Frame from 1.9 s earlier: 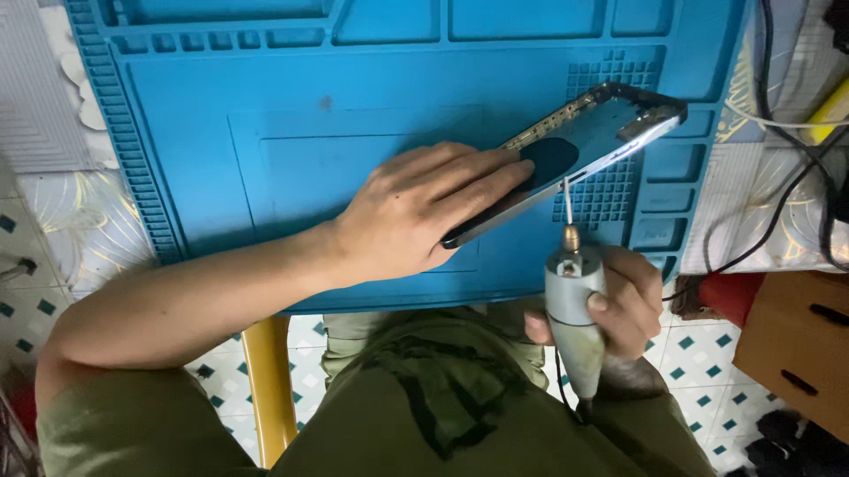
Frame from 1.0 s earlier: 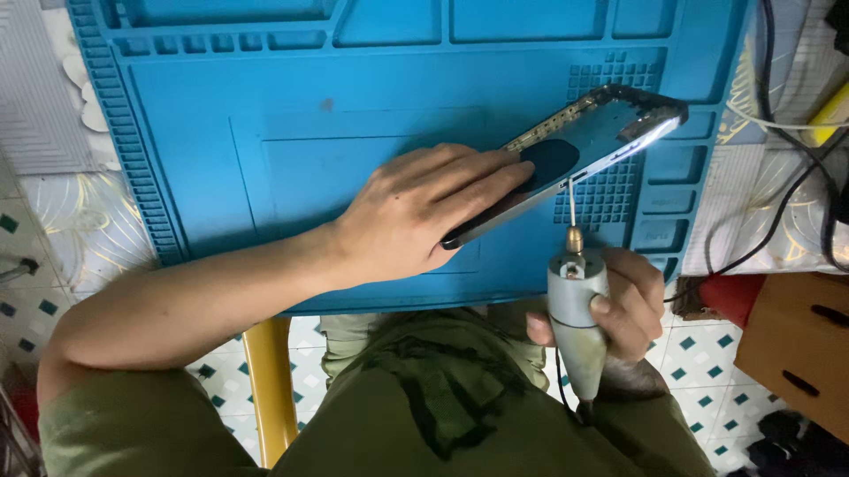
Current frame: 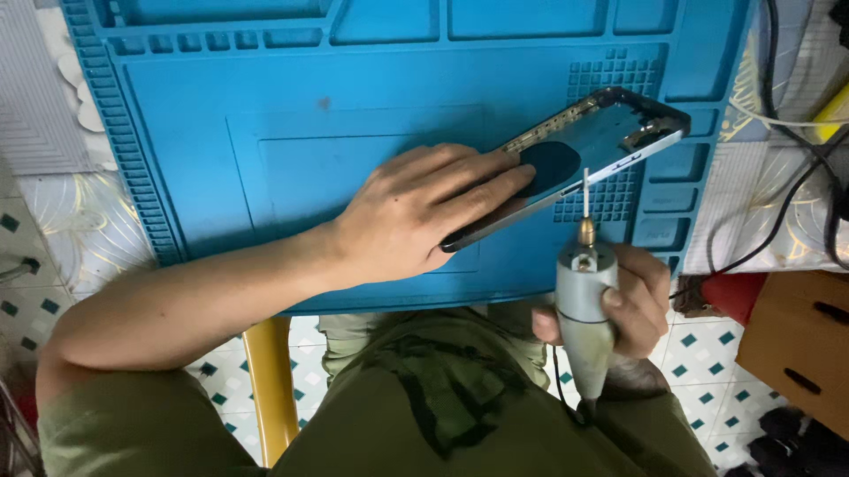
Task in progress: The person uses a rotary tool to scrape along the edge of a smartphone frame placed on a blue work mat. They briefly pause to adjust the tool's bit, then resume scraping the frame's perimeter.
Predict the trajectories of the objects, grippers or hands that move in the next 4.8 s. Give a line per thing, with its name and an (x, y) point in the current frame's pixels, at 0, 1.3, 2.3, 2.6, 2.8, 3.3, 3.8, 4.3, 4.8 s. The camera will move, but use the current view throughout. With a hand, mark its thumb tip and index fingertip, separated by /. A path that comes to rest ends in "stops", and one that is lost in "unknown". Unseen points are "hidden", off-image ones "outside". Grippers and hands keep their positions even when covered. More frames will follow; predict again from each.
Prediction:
gray rotary tool: (586, 302) (581, 306) (560, 317) (557, 317) (556, 317) (546, 318) stops
left hand: (502, 213)/(522, 173) (504, 215)/(523, 173) (503, 212)/(522, 173) (503, 212)/(523, 173) (503, 212)/(522, 173) (504, 214)/(520, 171) (501, 231)/(520, 170) stops
right hand: (534, 316)/(607, 294) (531, 319)/(598, 297) (520, 332)/(572, 309) (518, 329)/(570, 309) (516, 328)/(566, 310) (510, 331)/(556, 313) stops

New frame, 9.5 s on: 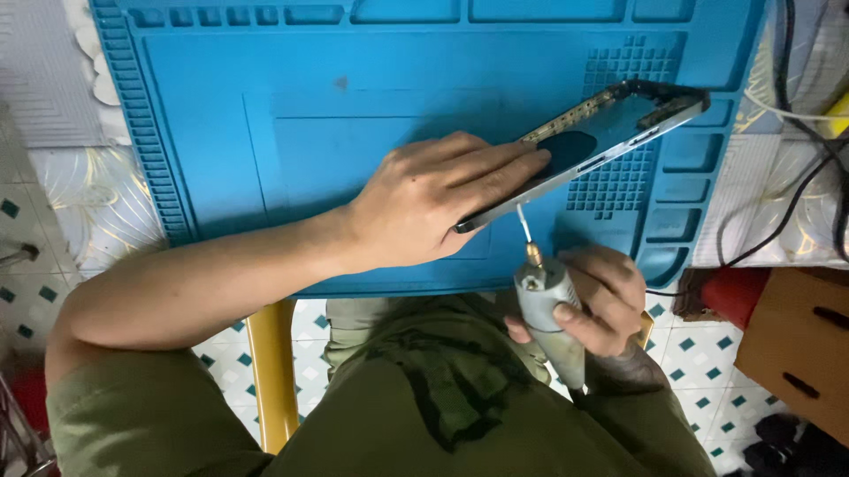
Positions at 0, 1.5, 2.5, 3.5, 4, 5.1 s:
gray rotary tool: (549, 311) (579, 306) (589, 312) (570, 315) (558, 311) (531, 316)
left hand: (519, 215)/(539, 158) (524, 209)/(543, 161) (520, 194)/(543, 162) (516, 195)/(541, 164) (517, 198)/(538, 163) (515, 208)/(536, 160)
right hand: (519, 322)/(569, 300) (535, 332)/(592, 302) (564, 347)/(612, 305) (541, 340)/(592, 305) (523, 334)/(566, 304) (503, 337)/(537, 309)

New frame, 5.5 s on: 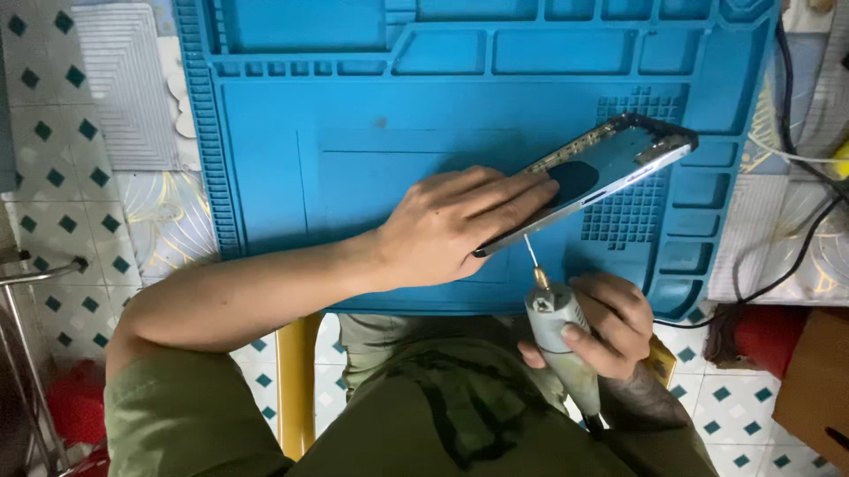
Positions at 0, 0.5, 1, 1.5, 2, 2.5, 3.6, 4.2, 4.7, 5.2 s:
right hand: (526, 354)/(562, 325) (526, 349)/(566, 326) (525, 352)/(561, 325) (537, 362)/(577, 334) (529, 362)/(567, 337) (527, 361)/(565, 336) (531, 361)/(568, 333) (514, 352)/(550, 329) (521, 354)/(555, 329) (523, 356)/(557, 330)

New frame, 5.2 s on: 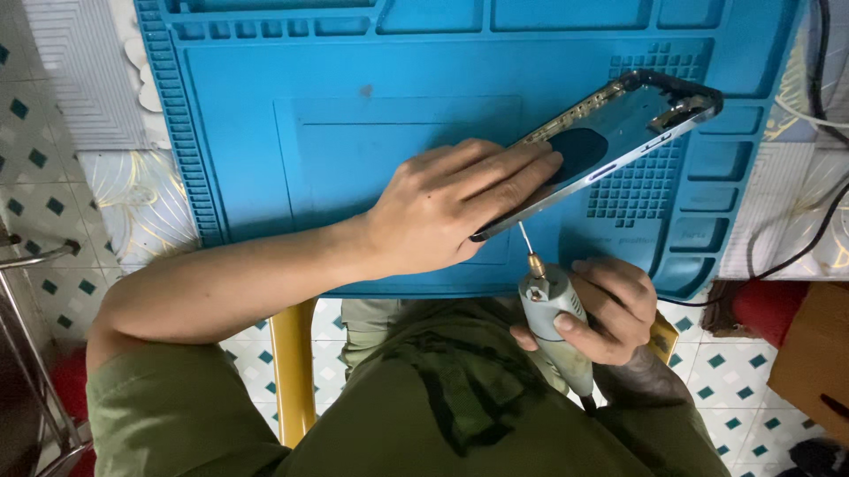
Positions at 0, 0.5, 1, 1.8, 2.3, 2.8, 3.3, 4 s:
gray rotary tool: (556, 317) (557, 317) (557, 318) (562, 315) (555, 310) (555, 310) (553, 315) (570, 304)
right hand: (523, 339)/(560, 314) (522, 336)/(565, 315) (524, 337)/(565, 314) (527, 334)/(572, 309) (523, 332)/(562, 304) (522, 318)/(558, 311) (513, 332)/(556, 316) (525, 323)/(577, 299)

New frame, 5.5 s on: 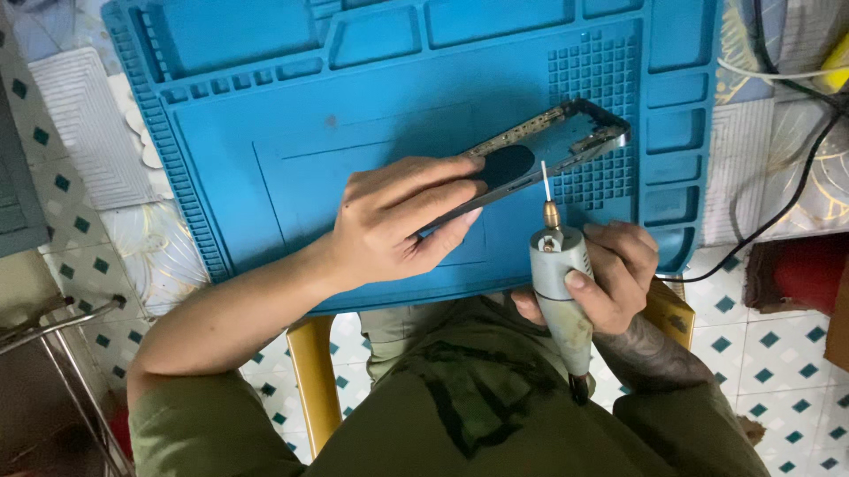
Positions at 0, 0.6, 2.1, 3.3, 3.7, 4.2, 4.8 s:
smartphone frame: (524, 164) (515, 166) (502, 167) (513, 170) (518, 165) stops
right hand: (518, 300)/(572, 274) (511, 292)/(562, 268) (520, 283)/(571, 261) (508, 300)/(554, 272) (515, 291)/(550, 278) (535, 280)/(537, 285) (539, 288)/(540, 287)

